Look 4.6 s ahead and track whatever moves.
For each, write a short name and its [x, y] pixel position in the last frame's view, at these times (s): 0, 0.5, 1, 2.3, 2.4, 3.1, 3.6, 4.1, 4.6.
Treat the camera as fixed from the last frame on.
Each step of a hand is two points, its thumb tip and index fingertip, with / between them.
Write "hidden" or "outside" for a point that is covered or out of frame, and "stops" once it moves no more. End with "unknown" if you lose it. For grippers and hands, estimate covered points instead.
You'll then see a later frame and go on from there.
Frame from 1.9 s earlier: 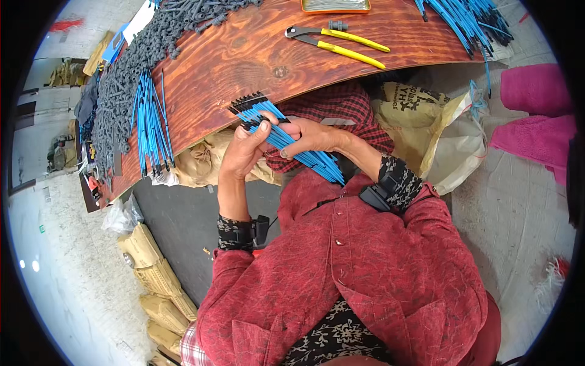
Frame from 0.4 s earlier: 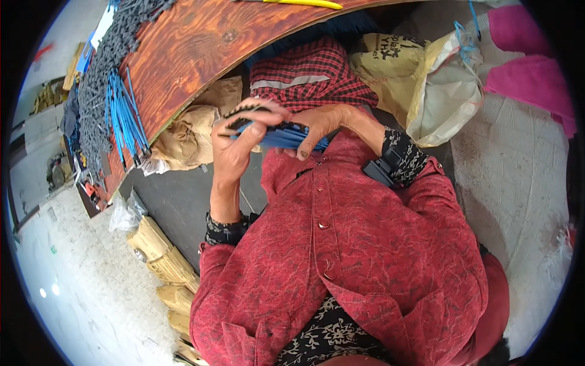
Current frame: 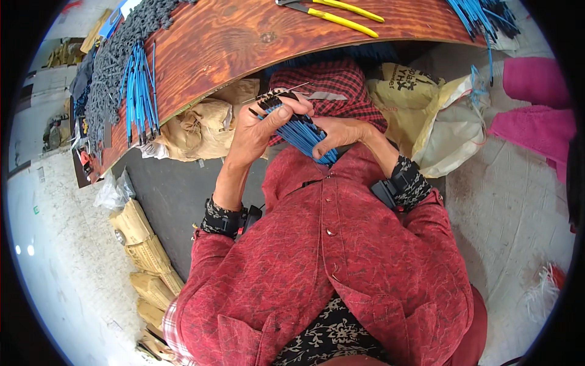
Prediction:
bundle of blue and black umbrella ribs: [294, 128] [296, 124] [304, 126] [293, 153] [296, 144] [322, 180] [321, 189] stops
left hand: [288, 109]/[302, 111] [290, 100]/[304, 102] [295, 94]/[302, 94] [284, 201]/[293, 178] [284, 170]/[294, 151] [322, 229]/[344, 218] [259, 187]/[266, 207] [336, 135]/[348, 140] [333, 132]/[350, 135]
right hand: [315, 161]/[298, 142] [320, 99]/[308, 72] [298, 79]/[303, 75] [316, 163]/[299, 138] [315, 159]/[302, 136] [312, 152]/[303, 170] [312, 164]/[307, 178] [310, 164]/[299, 176] [321, 146]/[303, 171]

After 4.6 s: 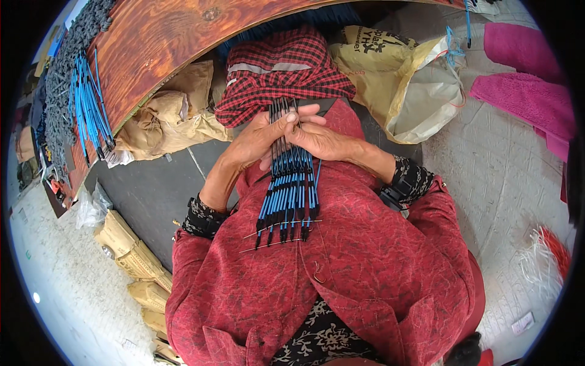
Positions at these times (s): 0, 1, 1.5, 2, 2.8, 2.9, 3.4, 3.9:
bundle of blue and black umbrella ribs: [291, 172] [288, 172] [289, 169] [289, 164] [283, 160] [283, 159] [285, 164] [287, 165]
left hand: [296, 110]/[316, 109] [299, 119]/[316, 121] [281, 104]/[311, 108] [284, 100]/[302, 96] [276, 96]/[301, 95] [274, 95]/[301, 94] [279, 102]/[304, 98] [283, 102]/[304, 95]
right hand: [284, 127]/[269, 157] [274, 116]/[256, 114] [277, 96]/[245, 105] [268, 97]/[245, 97] outside outside [289, 71]/[282, 71] [319, 85]/[299, 87]

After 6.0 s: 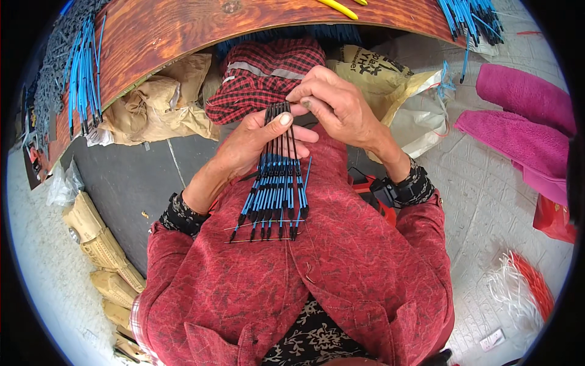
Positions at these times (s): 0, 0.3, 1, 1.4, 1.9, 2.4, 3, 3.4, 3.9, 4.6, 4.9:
bundle of blue and black umbrella ribs: [279, 171] [278, 171] [279, 172] [278, 172] [278, 173] [278, 173] [278, 175] [276, 177] [272, 167] [273, 140] [274, 124]
thin metal wire: [292, 102] [288, 104] [282, 106] [279, 106] [266, 110] [274, 106] [279, 107] [285, 102] [279, 92] [281, 71] hidden
left hand: [287, 113]/[304, 109] [288, 115]/[303, 113] [284, 111]/[307, 113] [278, 106]/[306, 113] [287, 117]/[303, 138] [289, 126]/[300, 141] [289, 131]/[301, 148] [295, 147]/[302, 162] [288, 139]/[295, 142] [291, 103]/[297, 126] [275, 103]/[286, 119]
right hand: [311, 101]/[296, 98] [306, 102]/[289, 100] [307, 102]/[283, 101] [305, 101]/[281, 100] [281, 109]/[273, 103] [296, 102]/[305, 102] [313, 79]/[231, 92] [327, 39]/[303, 52] [298, 194]/[268, 180] [261, 182]/[234, 167] [253, 150]/[236, 137]

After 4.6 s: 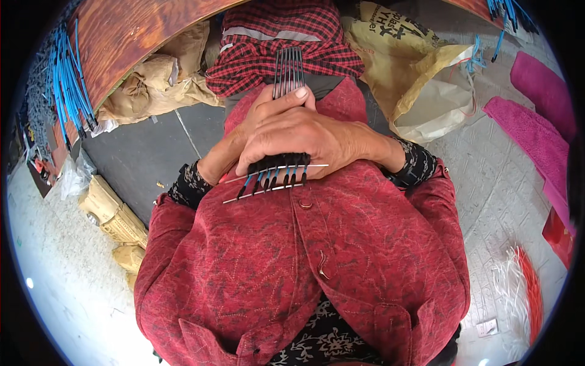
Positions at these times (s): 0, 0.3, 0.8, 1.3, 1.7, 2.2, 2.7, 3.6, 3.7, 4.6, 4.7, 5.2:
bundle of blue and black umbrella ribs: [283, 133] [284, 109] [291, 98] [294, 102] [295, 103] [294, 97] [297, 84] [297, 146] [299, 145] [311, 92] [313, 93] [312, 83]
left hand: [303, 84]/[311, 108] [284, 80]/[298, 97] [280, 64]/[303, 72] [295, 61]/[322, 61] [298, 56]/[325, 59] [295, 53]/[322, 56] [261, 40]/[286, 36] [227, 36]/[269, 34] [225, 36]/[270, 33] [312, 157]/[343, 141] [301, 132]/[322, 117] [301, 63]/[291, 41]
right hand: [273, 185]/[242, 172] [261, 148]/[240, 134] [264, 107]/[244, 86] [267, 97]/[252, 94] [270, 101]/[255, 100] [273, 96]/[256, 94] [279, 63]/[258, 70] [281, 129]/[270, 116] [289, 128]/[277, 111] [303, 30]/[276, 31] [306, 33]/[278, 35] [311, 27]/[281, 29]

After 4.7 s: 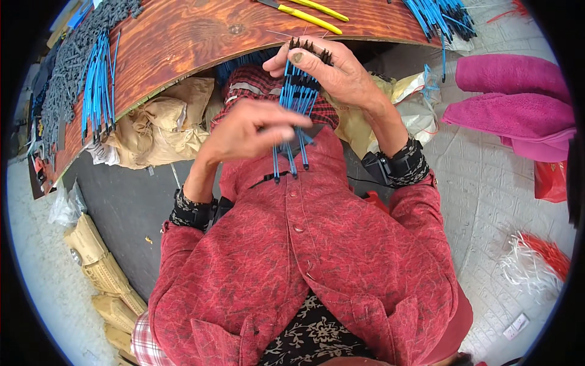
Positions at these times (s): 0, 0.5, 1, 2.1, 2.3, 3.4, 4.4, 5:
bundle of blue and black umbrella ribs: [297, 97] [297, 99] [296, 101] [299, 104] [290, 109] [274, 110] [280, 106] [282, 102]
left hand: [290, 136]/[305, 125] [289, 90]/[282, 75] [289, 91]/[284, 77] [247, 124]/[265, 116] [268, 106]/[275, 81] [243, 92]/[247, 50] [245, 77]/[244, 60] [275, 93]/[254, 75]
right hand: [292, 55]/[276, 62] [295, 55]/[278, 60] [292, 60]/[278, 61] [291, 65]/[279, 76] [280, 74]/[269, 85] [253, 86]/[242, 88] [255, 77]/[244, 78] [260, 64]/[248, 67]

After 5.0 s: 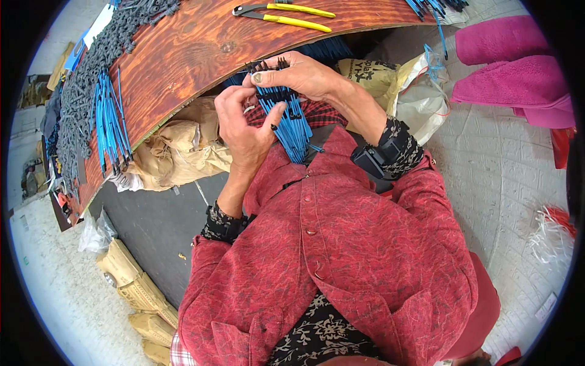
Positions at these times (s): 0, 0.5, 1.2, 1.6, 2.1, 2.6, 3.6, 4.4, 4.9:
bundle of blue and black umbrella ribs: [285, 112] [286, 110] [291, 109] [292, 108] [289, 112] [292, 114] [301, 110] [302, 107] [298, 103]
left hand: [277, 104]/[253, 91] [272, 100]/[249, 87] [289, 109]/[277, 81] [293, 110]/[282, 80] [300, 124]/[302, 118] [304, 131]/[306, 128] [264, 134]/[271, 124] [290, 58]/[305, 58] [289, 59]/[297, 58]
right hand: [255, 79]/[246, 83] [247, 75]/[242, 77] [254, 69]/[249, 74] [253, 66]/[250, 71] [258, 83]/[252, 86] [270, 96]/[259, 101] [276, 92]/[273, 99] [290, 108]/[274, 97] [286, 80]/[267, 84]

